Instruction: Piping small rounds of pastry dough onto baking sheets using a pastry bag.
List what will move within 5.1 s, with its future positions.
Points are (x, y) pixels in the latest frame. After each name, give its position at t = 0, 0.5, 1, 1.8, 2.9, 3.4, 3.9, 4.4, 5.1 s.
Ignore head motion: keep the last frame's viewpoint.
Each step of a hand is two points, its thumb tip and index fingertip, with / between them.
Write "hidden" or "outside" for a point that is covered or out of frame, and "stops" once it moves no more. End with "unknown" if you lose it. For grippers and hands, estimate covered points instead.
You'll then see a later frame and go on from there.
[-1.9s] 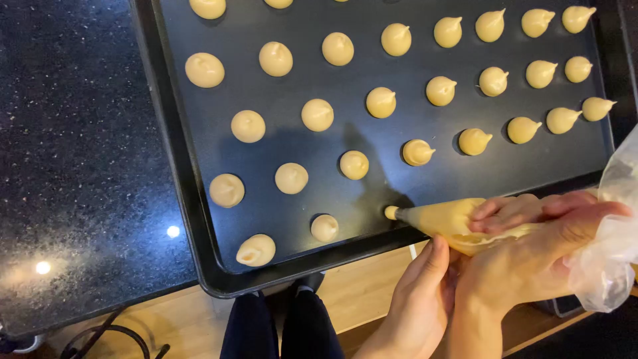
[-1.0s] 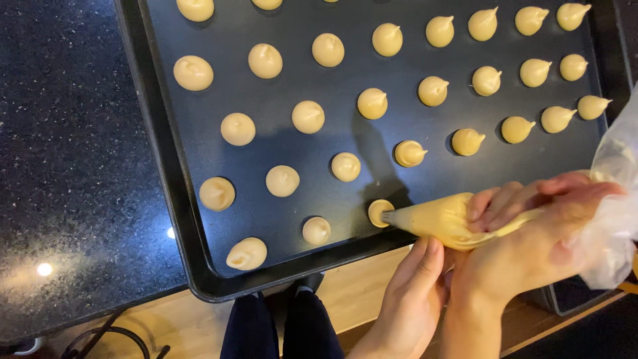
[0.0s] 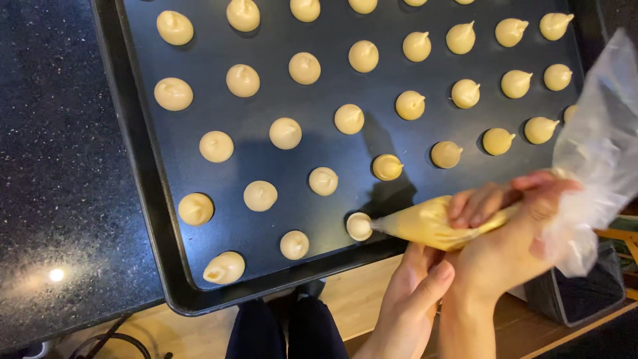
clear piping bag with yellow dough: (483, 221) (524, 234) (533, 231) (536, 216) hidden hidden outside outside (635, 199)
left hand: (444, 266)/(455, 214) (487, 253)/(508, 222) (486, 252)/(511, 225) (501, 256)/(502, 206) unknown
right hand: (553, 187)/(518, 187) (633, 225)/(601, 208) outside/(608, 207) outside/(596, 172) outside unknown

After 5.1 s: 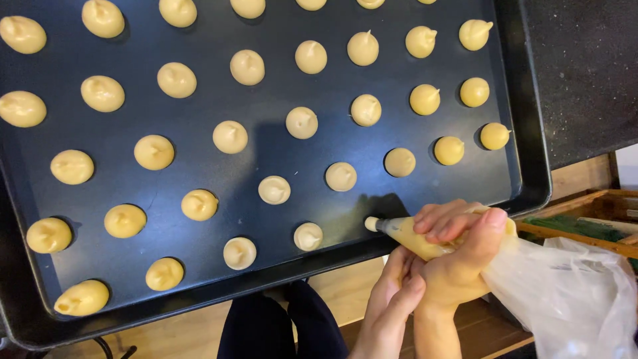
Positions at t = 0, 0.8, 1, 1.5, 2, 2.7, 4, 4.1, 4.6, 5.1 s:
clear piping bag with yellow dough: (496, 244) (498, 252) (491, 241) (490, 228) (517, 229) (555, 216) (571, 202) (569, 201) outside outside
left hand: (419, 281)/(430, 236) (417, 290)/(426, 237) (410, 288)/(418, 233) (417, 289)/(421, 228) (436, 294)/(441, 234) (489, 270)/(486, 221) (486, 269)/(478, 223) (490, 269)/(483, 224) (558, 258)/(545, 212) (553, 254)/(532, 208)
right hand: (499, 216)/(450, 244) (506, 226)/(453, 250) (501, 208)/(448, 238) (488, 190)/(447, 222) (518, 203)/(464, 232) (590, 185)/(523, 217) (604, 168)/(530, 197) (603, 169)/(531, 197) outside outside/(606, 181)

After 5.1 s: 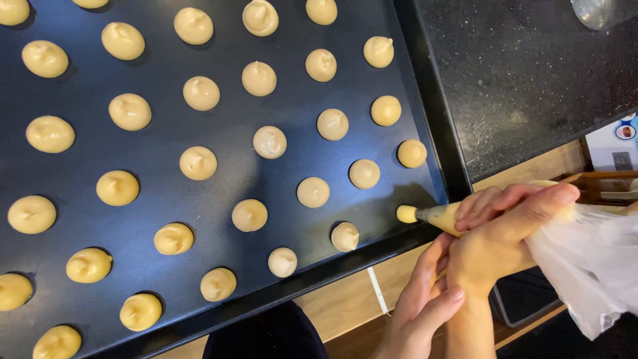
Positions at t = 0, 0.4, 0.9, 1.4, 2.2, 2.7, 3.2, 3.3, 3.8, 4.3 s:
clear piping bag with yellow dough: (533, 219) (539, 221) (525, 214) (530, 198) hidden hidden hidden hidden hidden outside
left hand: (456, 293)/(453, 232) (457, 293)/(455, 234) (443, 293)/(444, 236) (434, 297)/(443, 251) unknown
right hand: (569, 195)/(507, 207) (576, 195)/(510, 210) (551, 177)/(493, 199) (554, 169)/(490, 183) unknown

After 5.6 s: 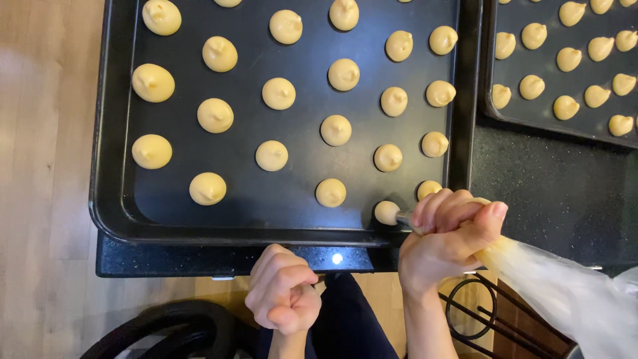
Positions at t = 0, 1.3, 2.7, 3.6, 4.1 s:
clear piping bag with yellow dough: (498, 251) (498, 242) outside outside outside
left hand: (273, 314)/(313, 280) (278, 325)/(314, 281) outside (479, 261)/(461, 243) unknown
right hand: (500, 207)/(450, 236) (475, 197)/(445, 231) outside outside outside

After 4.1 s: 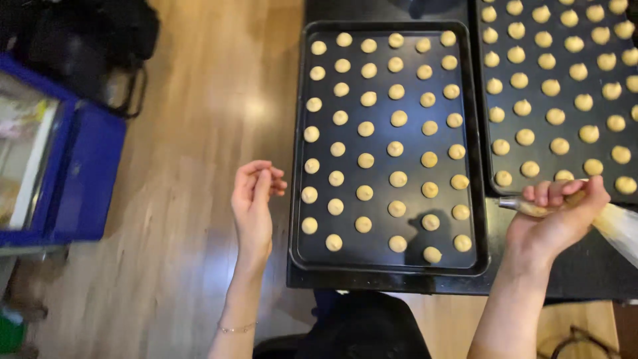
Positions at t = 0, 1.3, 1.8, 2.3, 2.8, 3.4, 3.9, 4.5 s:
clear piping bag with yellow dough: (593, 209) (334, 284) (308, 233) (343, 178) (355, 140) (353, 142) (334, 136) (341, 150)
left hand: (263, 172)/(268, 167) (297, 66)/(291, 91) (303, 70)/(290, 96) (294, 47)/(281, 71) (309, 31)/(304, 61) stops
right hand: (592, 178)/(568, 192) (360, 289)/(338, 270) (328, 241)/(314, 219) (361, 181)/(344, 165) (373, 131)/(350, 130) (373, 135)/(354, 134) (353, 130)/(335, 130) (358, 154)/(342, 149)

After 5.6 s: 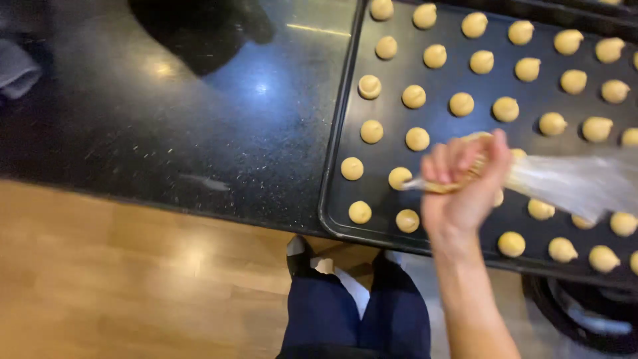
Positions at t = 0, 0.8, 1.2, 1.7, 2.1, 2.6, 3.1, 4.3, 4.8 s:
clear piping bag with yellow dough: (503, 174) (398, 136) (400, 160) (418, 161) (436, 209) (417, 198) (413, 223) outside outside
left hand: outside/(409, 352) (223, 184)/(249, 175) (227, 188)/(252, 179) (229, 188)/(254, 184) (232, 186)/(258, 187) (229, 187)/(258, 188) (228, 189)/(258, 190) (445, 316)/(439, 330) (416, 302)/(423, 306)
right hand: (499, 131)/(465, 169) (381, 105)/(365, 143) (386, 130)/(370, 160) (409, 126)/(393, 152) (437, 177)/(397, 214) (404, 164)/(378, 203) (402, 187)/(378, 216) outside outside

